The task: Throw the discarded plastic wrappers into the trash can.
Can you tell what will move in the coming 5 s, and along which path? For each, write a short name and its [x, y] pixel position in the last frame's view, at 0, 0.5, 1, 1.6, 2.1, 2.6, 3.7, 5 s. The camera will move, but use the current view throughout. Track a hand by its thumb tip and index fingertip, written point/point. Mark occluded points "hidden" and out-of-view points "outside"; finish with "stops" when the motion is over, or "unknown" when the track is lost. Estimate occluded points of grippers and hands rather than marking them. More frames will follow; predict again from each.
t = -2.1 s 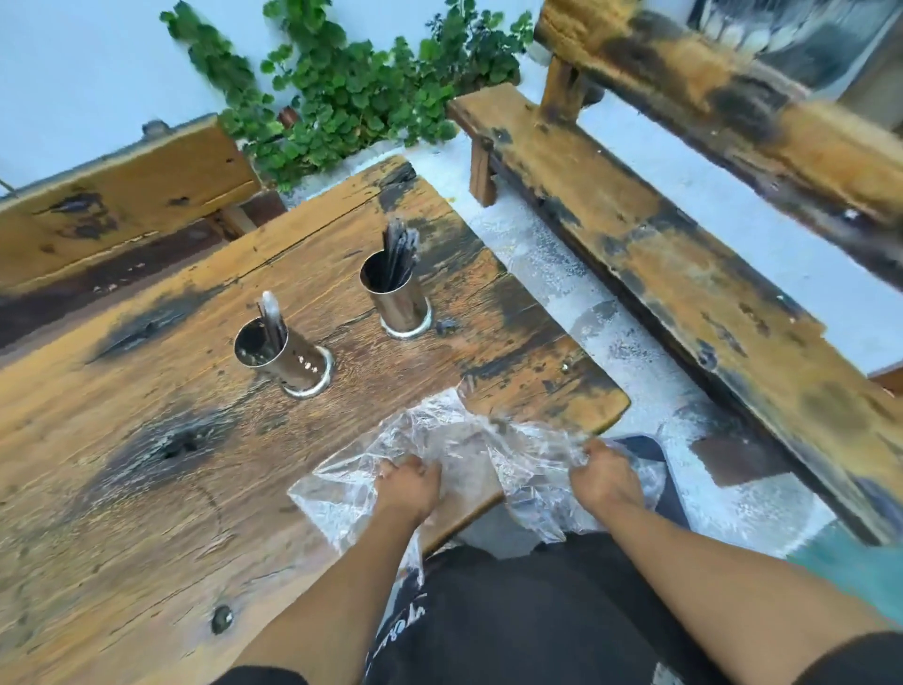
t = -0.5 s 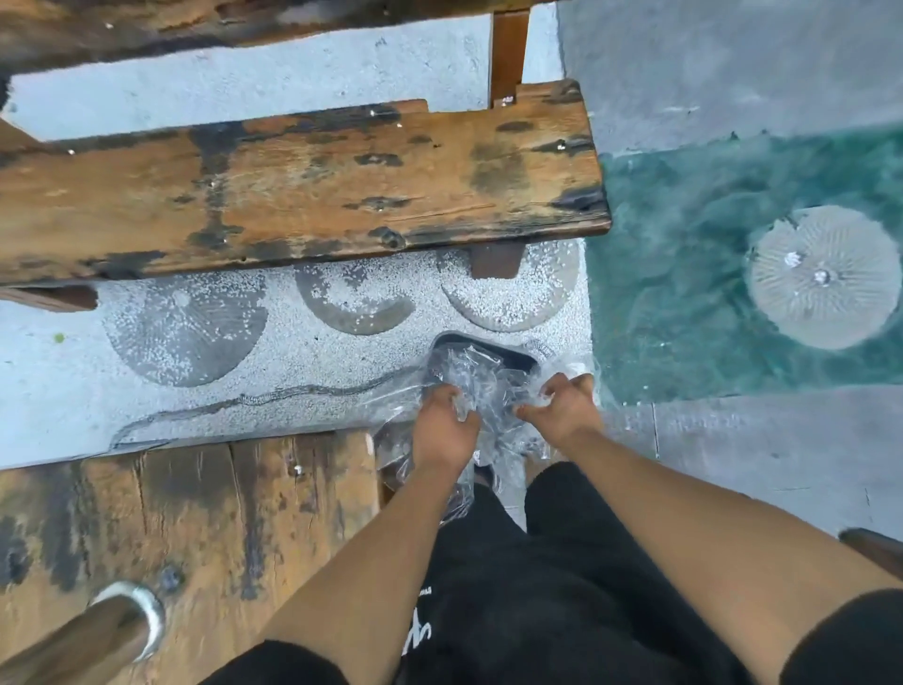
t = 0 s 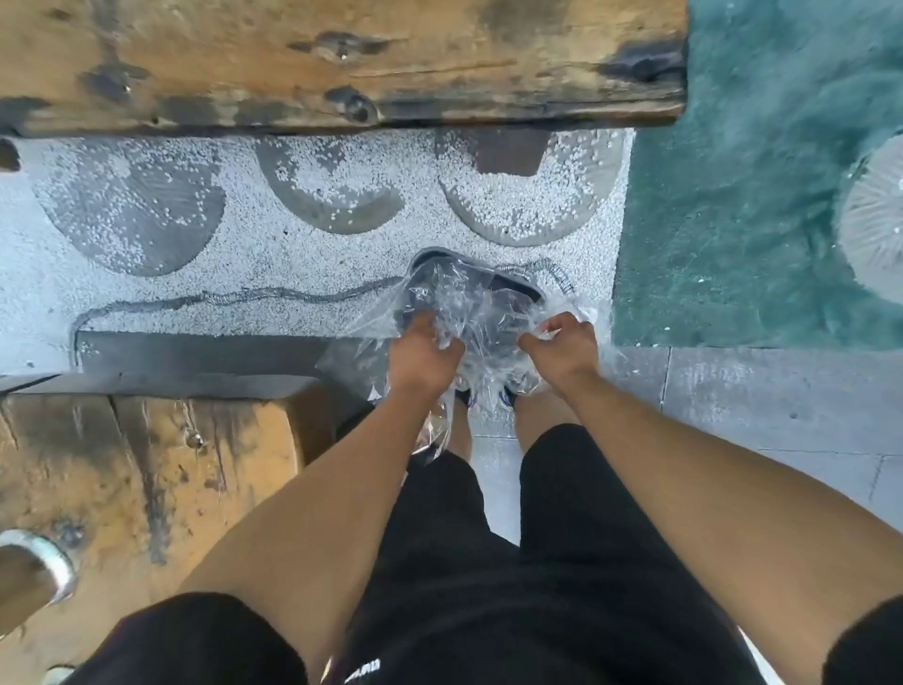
clear plastic wrappers: [473, 332] [478, 303] [471, 292] [469, 283] [466, 288] [466, 286] [405, 354] hidden
left hand: [456, 343]/[430, 315] [464, 290]/[456, 280] [460, 294]/[449, 278] [452, 287]/[452, 286] [467, 323]/[446, 282] [449, 320]/[444, 285] [391, 394]/[387, 396] [295, 658]/[318, 652]
right hand: [520, 341]/[539, 332] [491, 314]/[497, 307] [491, 301]/[497, 301] [495, 303]/[503, 299] [486, 313]/[509, 295] [497, 298]/[503, 297] [470, 427]/[483, 426] [330, 578]/[360, 570]

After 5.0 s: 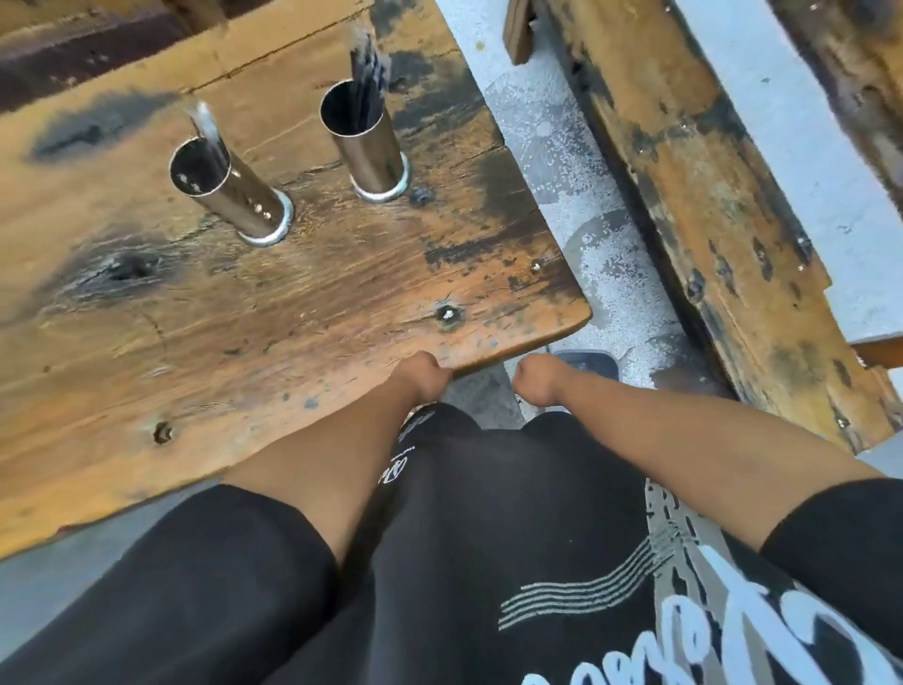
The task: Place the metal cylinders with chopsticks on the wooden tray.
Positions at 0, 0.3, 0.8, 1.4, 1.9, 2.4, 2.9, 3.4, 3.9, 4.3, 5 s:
metal cylinder with a few chopsticks and spoons: [231, 191] [231, 191] [231, 191] [231, 191] [229, 190] [225, 183] [219, 204] [190, 256] [153, 320] [131, 412] [18, 604]
metal cylinder full of black chopsticks: [365, 141] [365, 141] [365, 141] [365, 141] [381, 154] [373, 152] [351, 171] [327, 214] [299, 256] [266, 317] [148, 449]
left hand: [443, 372]/[433, 386] [372, 357]/[368, 373] [316, 336]/[311, 349] [269, 250]/[230, 256] [268, 206]/[215, 197] [257, 189]/[209, 182] [253, 212]/[204, 203] [228, 265]/[172, 255] [195, 323]/[128, 327] [181, 399]/[114, 427] [75, 567]/[0, 616]
right hand: [522, 379]/[528, 395] [438, 344]/[453, 352] [383, 297]/[397, 311] [378, 212]/[413, 180] [358, 180]/[378, 168] [351, 175]/[368, 172] [333, 199]/[348, 193] [304, 248]/[325, 224] [282, 293]/[298, 251] [261, 356]/[270, 312] [136, 496]/[153, 441]

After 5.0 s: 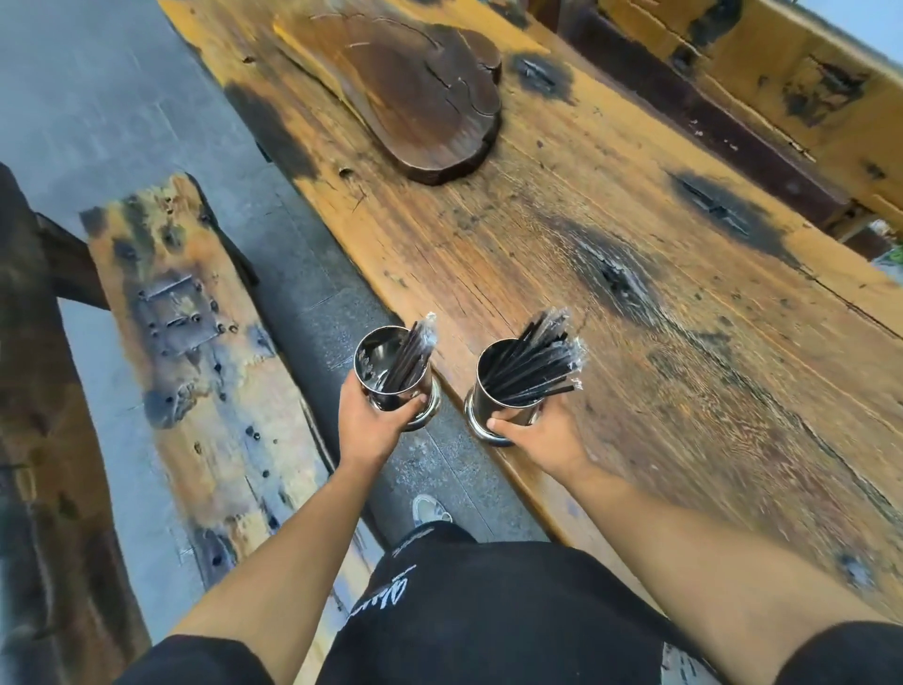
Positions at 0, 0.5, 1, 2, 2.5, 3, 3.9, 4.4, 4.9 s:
metal cylinder with a few chopsticks and spoons: [395, 374] [309, 341] [271, 251] [241, 104] [268, 78] [295, 41] outside [352, 3] [355, 13]
metal cylinder full of black chopsticks: [506, 390] [408, 323] [357, 237] [307, 125] [315, 98] [340, 65] [355, 24] [382, 37] [386, 48]
left hand: [428, 402]/[386, 366] [337, 357]/[299, 332] [297, 263]/[261, 256] [252, 119]/[236, 105] [269, 91]/[268, 77] [297, 58]/[294, 42] [321, 4]/outside [343, 10]/[354, 6] [346, 22]/[356, 15]
right hand: [487, 420]/[516, 394] [393, 353]/[410, 344] [346, 262]/[364, 257] [292, 144]/[304, 143] [297, 111]/[307, 113] [318, 79]/[332, 82] [336, 32]/[344, 37] [357, 41]/[377, 51] [363, 53]/[384, 60]

